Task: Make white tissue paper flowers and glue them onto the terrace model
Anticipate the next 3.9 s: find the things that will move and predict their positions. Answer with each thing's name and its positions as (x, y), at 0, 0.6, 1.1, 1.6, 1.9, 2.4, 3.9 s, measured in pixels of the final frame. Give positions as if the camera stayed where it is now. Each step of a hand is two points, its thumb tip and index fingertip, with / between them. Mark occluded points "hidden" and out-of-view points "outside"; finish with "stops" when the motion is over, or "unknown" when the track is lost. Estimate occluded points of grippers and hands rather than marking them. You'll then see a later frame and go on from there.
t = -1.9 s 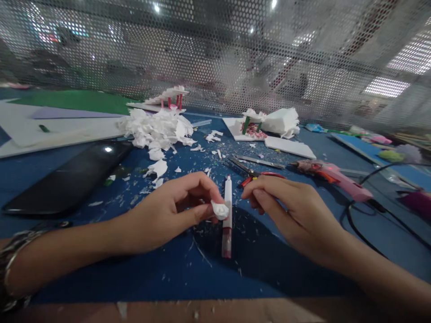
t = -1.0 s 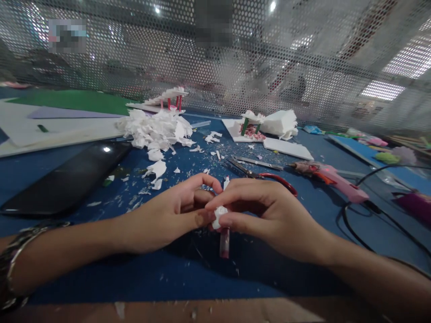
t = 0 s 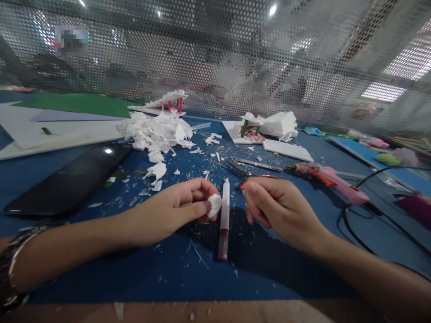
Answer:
small white tissue paper flower: (214, 205) (218, 208) (220, 228) (224, 216) (223, 218) (216, 225) (216, 202)
red and yellow handled scissors: (248, 176) (248, 176) (248, 176) (248, 176) (248, 176) (248, 176) (255, 183)
left hand: (218, 207)/(219, 204) (222, 209)/(224, 217) (223, 223)/(216, 245) (225, 223)/(222, 250) (222, 212)/(218, 241) (230, 208)/(214, 245) (216, 192)/(205, 224)
right hand: (239, 184)/(255, 216) (236, 201)/(232, 198) (220, 243)/(209, 226) (221, 225)/(220, 223) (219, 242)/(211, 214) (226, 245)/(212, 235) (261, 181)/(267, 202)

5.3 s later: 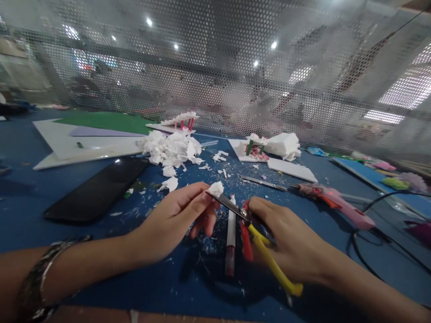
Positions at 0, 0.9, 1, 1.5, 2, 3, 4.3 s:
small white tissue paper flower: (216, 189) (220, 193) (219, 193) (225, 203) (228, 211) (229, 214) (221, 186)
red and yellow handled scissors: (251, 225) (254, 235) (252, 233) (255, 240) (252, 242) (251, 243) (268, 201)
left hand: (215, 195)/(213, 216) (217, 201)/(217, 221) (219, 204)/(217, 225) (223, 210)/(221, 231) (226, 220)/(226, 251) (227, 224)/(225, 247) (209, 180)/(193, 188)
right hand: (240, 245)/(249, 230) (236, 243)/(255, 252) (233, 252)/(250, 245) (231, 250)/(255, 250) (235, 254)/(249, 239) (226, 270)/(251, 244) (269, 204)/(284, 218)

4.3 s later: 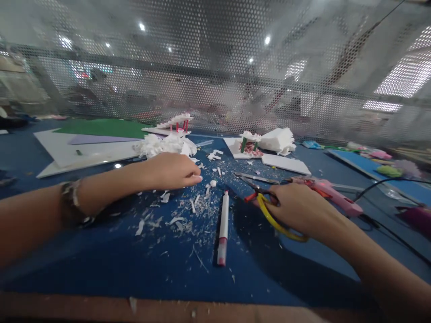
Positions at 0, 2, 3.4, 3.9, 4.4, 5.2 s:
small white tissue paper flower: (213, 183) hidden (225, 155) (215, 181) (208, 198) (212, 208)
white marker with pink cap: (224, 227) (224, 227) (224, 227) (224, 227) (268, 222) (261, 203)
red and yellow handled scissors: (261, 195) (252, 190) stops
terrace model with green pillars: (245, 145) (245, 145) (225, 156) (221, 160) stops
left hand: (201, 178)/(187, 186) (193, 141)/(191, 147) (228, 162)/(230, 156) (218, 164)/(223, 165) (209, 201)/(218, 195) (208, 214)/(217, 201)

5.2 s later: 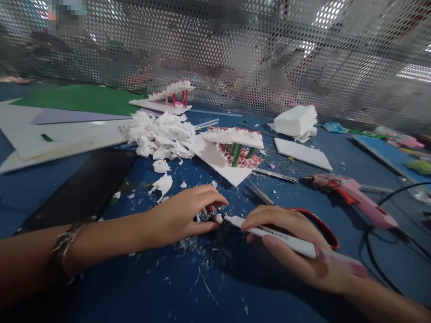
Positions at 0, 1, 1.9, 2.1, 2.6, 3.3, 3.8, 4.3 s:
white marker with pink cap: (295, 244) (287, 238) (290, 243) (289, 244) (287, 245) (285, 247) (283, 248) (289, 249)
left hand: (214, 225)/(226, 209) (217, 221)/(218, 221) stops
right hand: (261, 237)/(243, 231) (256, 229)/(239, 230) (256, 232)/(239, 234) (256, 234)/(240, 235) (255, 233)/(238, 235) (253, 235)/(238, 237) (255, 236)/(238, 238) (260, 235)/(242, 239)

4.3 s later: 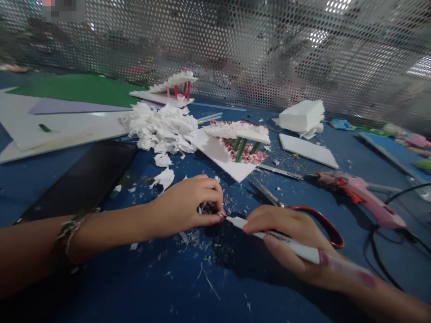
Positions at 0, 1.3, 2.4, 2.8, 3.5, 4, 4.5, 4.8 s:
small white tissue paper flower: (222, 214) (226, 219) (228, 220) (228, 220) (228, 210) (229, 203) (230, 210) (230, 203)
white marker with pink cap: (300, 249) (304, 242) (311, 244) (313, 244) (338, 259) (348, 268) (349, 264) (358, 267)
left hand: (222, 218)/(220, 219) (226, 218)/(221, 224) (229, 221)/(220, 226) (226, 220)/(223, 226) (230, 214)/(227, 214) (230, 207)/(230, 206) (230, 216)/(227, 215) (231, 211)/(227, 209)
right hand: (266, 233)/(247, 236) (271, 229)/(250, 235) (271, 230)/(251, 234) (271, 229)/(250, 233) (293, 238)/(268, 230) (298, 242)/(272, 236) (297, 241)/(272, 236) (311, 245)/(276, 238)

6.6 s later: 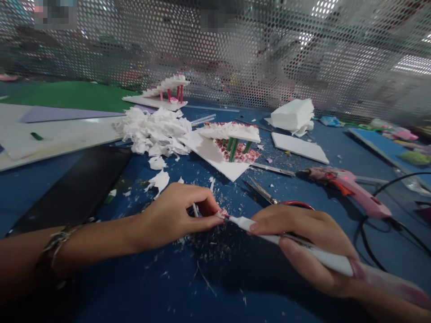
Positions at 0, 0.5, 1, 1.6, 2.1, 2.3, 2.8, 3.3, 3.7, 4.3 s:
small white tissue paper flower: (222, 214) (222, 212) (223, 212) (222, 210) (221, 208) (221, 209) (221, 204) (218, 208) (222, 190) (220, 193)
white marker with pink cap: (323, 257) (328, 264) (330, 270) (312, 264) (310, 261) (310, 267) (306, 259) (286, 195) stops
pink hot glue gun: (348, 184) (348, 184) (348, 184) (348, 184) (348, 184) (348, 184) (348, 184) (348, 184) (361, 189) (345, 146)
left hand: (220, 216)/(217, 221) (220, 214)/(216, 217) (220, 213)/(217, 216) (219, 210)/(218, 215) (218, 208)/(218, 213) (218, 206)/(217, 212) (216, 206)/(214, 209) (219, 209)/(218, 214) (221, 184)/(216, 201) (221, 195)/(219, 205)
right hand: (278, 240)/(249, 237) (278, 240)/(252, 237) (281, 244)/(254, 241) (275, 242)/(248, 239) (270, 243)/(243, 237) (267, 243)/(242, 235) (268, 233)/(246, 226) (295, 183)/(269, 175) (358, 192)/(362, 207) (340, 167)/(349, 153)

